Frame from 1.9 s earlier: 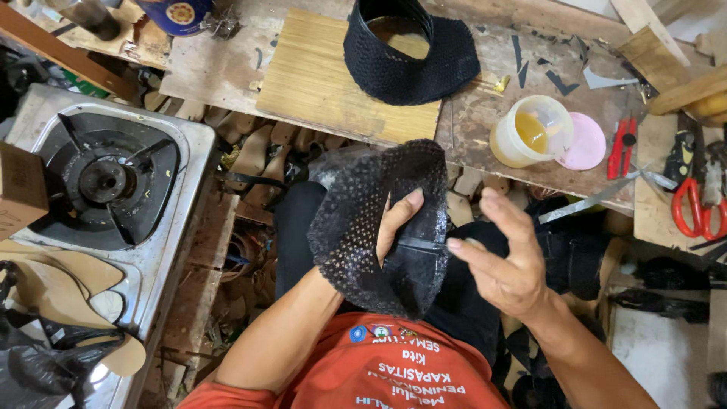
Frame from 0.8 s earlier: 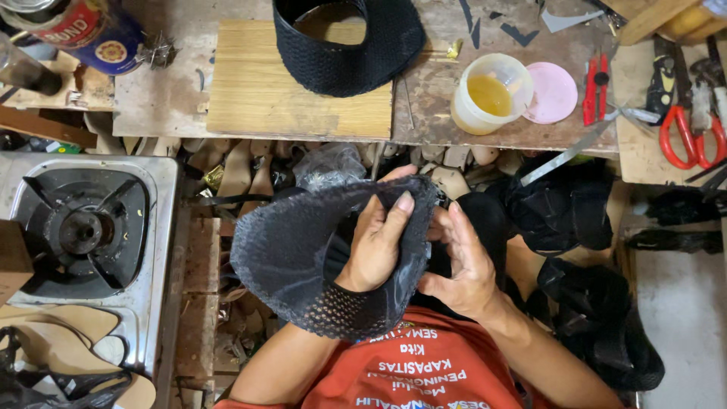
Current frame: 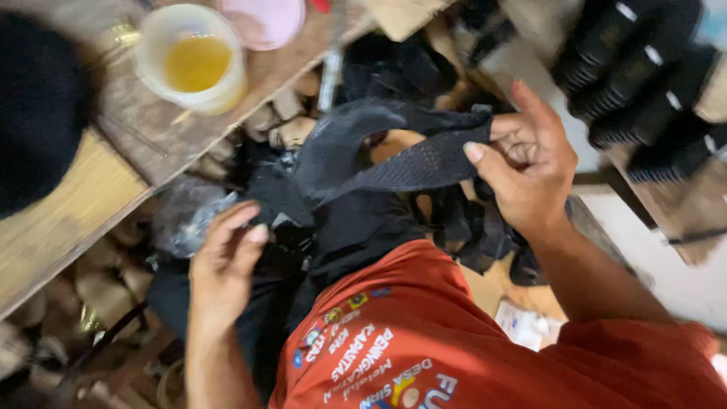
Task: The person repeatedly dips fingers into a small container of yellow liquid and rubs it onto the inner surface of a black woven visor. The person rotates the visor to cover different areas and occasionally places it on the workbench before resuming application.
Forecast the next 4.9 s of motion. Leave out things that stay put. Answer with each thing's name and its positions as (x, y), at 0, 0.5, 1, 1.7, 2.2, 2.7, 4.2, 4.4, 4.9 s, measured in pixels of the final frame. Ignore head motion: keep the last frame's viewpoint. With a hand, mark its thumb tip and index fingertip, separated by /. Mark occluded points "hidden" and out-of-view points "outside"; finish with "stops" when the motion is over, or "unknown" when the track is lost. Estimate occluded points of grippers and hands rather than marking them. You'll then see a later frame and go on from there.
black woven mesh visor: (392, 150) (521, 225) hidden hidden hidden hidden hidden hidden hidden
black woven mesh visor: (34, 114) (34, 114) (34, 114) (6, 129) outside (92, 389) (242, 335) (236, 331) (234, 311)
left hand: (260, 233)/(256, 212) (231, 216)/(229, 196) (180, 233)/(166, 206) outside outside (51, 269)/(42, 245) (231, 245)/(245, 221) (232, 244)/(232, 221) (165, 266)/(151, 246)
right hand: (476, 153)/(520, 95) (494, 238)/(530, 211) (454, 231)/(452, 217) (397, 169)/(384, 151) (383, 173)/(368, 154) (347, 163)/(326, 144) (279, 202)/(252, 227) (276, 201)/(255, 233) (234, 113)/(201, 65)

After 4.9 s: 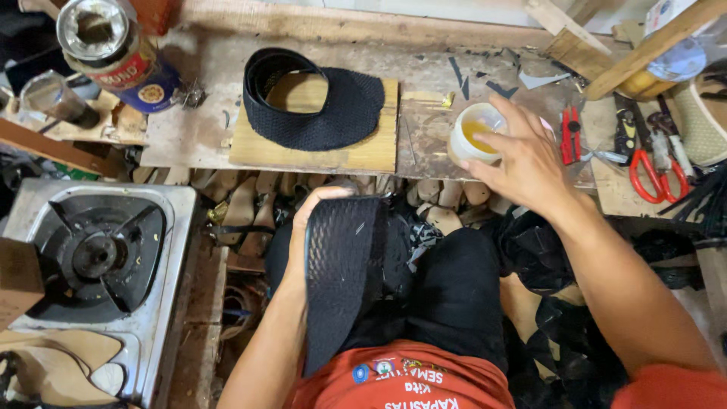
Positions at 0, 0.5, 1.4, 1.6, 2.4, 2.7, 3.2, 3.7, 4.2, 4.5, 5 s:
black woven mesh visor: (344, 273) (350, 271) (379, 290) (374, 284) (374, 270) (369, 269) (387, 272) (368, 261) (356, 270) (351, 272) (360, 266)
left hand: (345, 209)/(351, 193) (330, 204)/(344, 204) (373, 224)/(389, 221) (362, 214)/(379, 210) (365, 223)/(381, 222) (361, 220)/(376, 218) (380, 222)/(396, 219) (355, 212)/(370, 216) (378, 224)/(373, 245) (373, 230)/(385, 233) (380, 224)/(392, 230)
right hand: (463, 168)/(469, 134) (478, 168)/(486, 164) (436, 231)/(415, 229) (438, 232)/(419, 235) (455, 167)/(471, 132) (474, 161)/(485, 162) (440, 224)/(416, 213) (434, 236)/(418, 223) (435, 211)/(431, 179) (453, 177)/(472, 143) (438, 235)/(425, 214)

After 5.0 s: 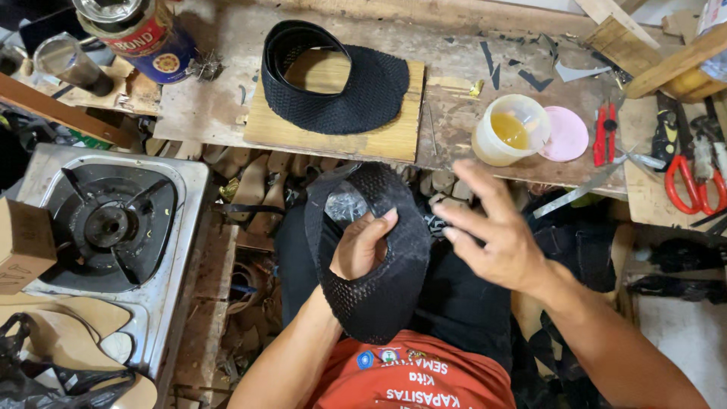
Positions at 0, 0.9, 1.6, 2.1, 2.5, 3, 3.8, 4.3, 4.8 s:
black woven mesh visor: (369, 256) (367, 259) (370, 255) (362, 242) (380, 243) (372, 249) (381, 243) (363, 241) (370, 244)
left hand: (392, 214)/(405, 221) (388, 215)/(406, 204) (390, 231)/(380, 249) (379, 215)/(374, 239) (407, 212)/(414, 222) (400, 222)/(388, 249) (403, 227)/(401, 247) (384, 214)/(359, 243) (395, 220)/(376, 246)
right hand: (452, 231)/(441, 209) (461, 231)/(439, 224) (459, 218)/(458, 189) (499, 147)/(512, 134) (456, 217)/(435, 200) (464, 217)/(447, 201) (447, 243)/(446, 205) (493, 173)/(501, 168) (460, 231)/(436, 222)

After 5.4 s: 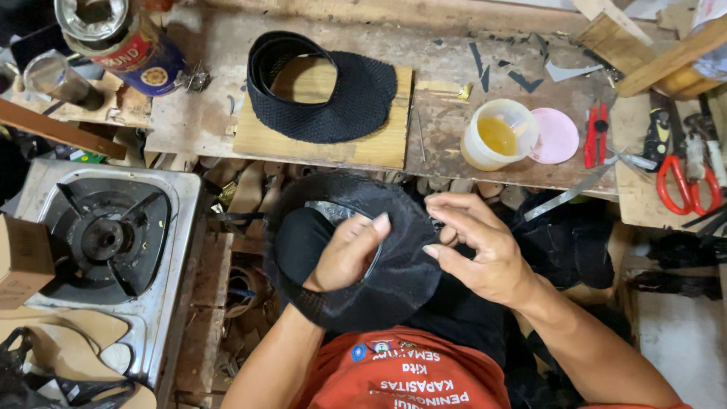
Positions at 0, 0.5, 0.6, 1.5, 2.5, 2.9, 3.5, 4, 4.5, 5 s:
black woven mesh visor: (358, 252) (346, 250) (341, 250) (349, 258) (352, 267) (348, 263) (345, 248) (360, 248) (358, 255) (342, 240)
left hand: (382, 227)/(396, 250) (377, 227)/(388, 248) (369, 232)/(383, 248) (387, 229)/(386, 258) (398, 246)/(407, 241) (390, 240)/(395, 241) (385, 234)/(396, 232) (397, 238)/(412, 233) (393, 253)/(412, 243) (340, 205)/(351, 202)
right hand: (433, 252)/(429, 209) (469, 172)/(488, 139) (480, 164)/(496, 143) (450, 231)/(443, 204) (470, 229)/(452, 207) (502, 189)/(500, 165) (473, 165)/(486, 135) (451, 237)/(438, 220) (454, 239)/(430, 226) (467, 171)/(488, 140)

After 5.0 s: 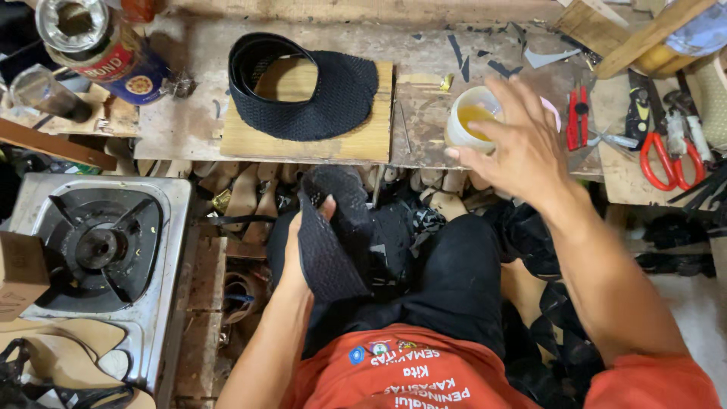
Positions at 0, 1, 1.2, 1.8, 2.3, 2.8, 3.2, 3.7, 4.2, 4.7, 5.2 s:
black woven mesh visor: (335, 236) (373, 277) (380, 287) (379, 291) (364, 271) (360, 270) (374, 281) (370, 283) (369, 276) (364, 268) (366, 267)
left hand: (331, 201)/(342, 198) (390, 238)/(404, 221) (400, 252)/(413, 222) (407, 265)/(421, 227) (381, 233)/(391, 220) (374, 232)/(384, 214) (393, 250)/(407, 209) (389, 253)/(409, 229) (389, 242)/(401, 223) (378, 228)/(388, 211) (385, 230)/(396, 213)
right hand: (453, 161)/(472, 129) (468, 217)/(460, 196) (453, 218)/(430, 208) (439, 215)/(419, 202) (469, 151)/(475, 122) (474, 171)/(482, 164) (438, 225)/(418, 208) (436, 233)/(426, 226) (455, 192)/(440, 175) (445, 199)/(443, 173) (433, 215)/(413, 204)

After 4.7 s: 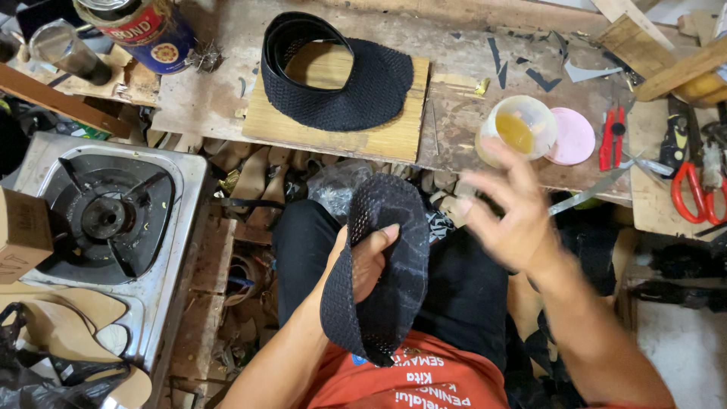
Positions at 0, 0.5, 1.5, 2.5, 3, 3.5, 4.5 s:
black woven mesh visor: (376, 268) (378, 268) (386, 252) (403, 229) (402, 237) (397, 227) (398, 235)
left hand: (395, 229)/(407, 212) (402, 231)/(415, 215) (405, 221)/(414, 217) (424, 194)/(435, 183) (427, 200)/(436, 193) (424, 204)/(432, 211) (425, 203)/(432, 199)
right hand: (467, 207)/(468, 179) (452, 221)/(434, 208) (448, 218)/(446, 185) (470, 209)/(453, 188) (474, 205)/(456, 192) (457, 220)/(460, 181) (471, 216)/(457, 207)

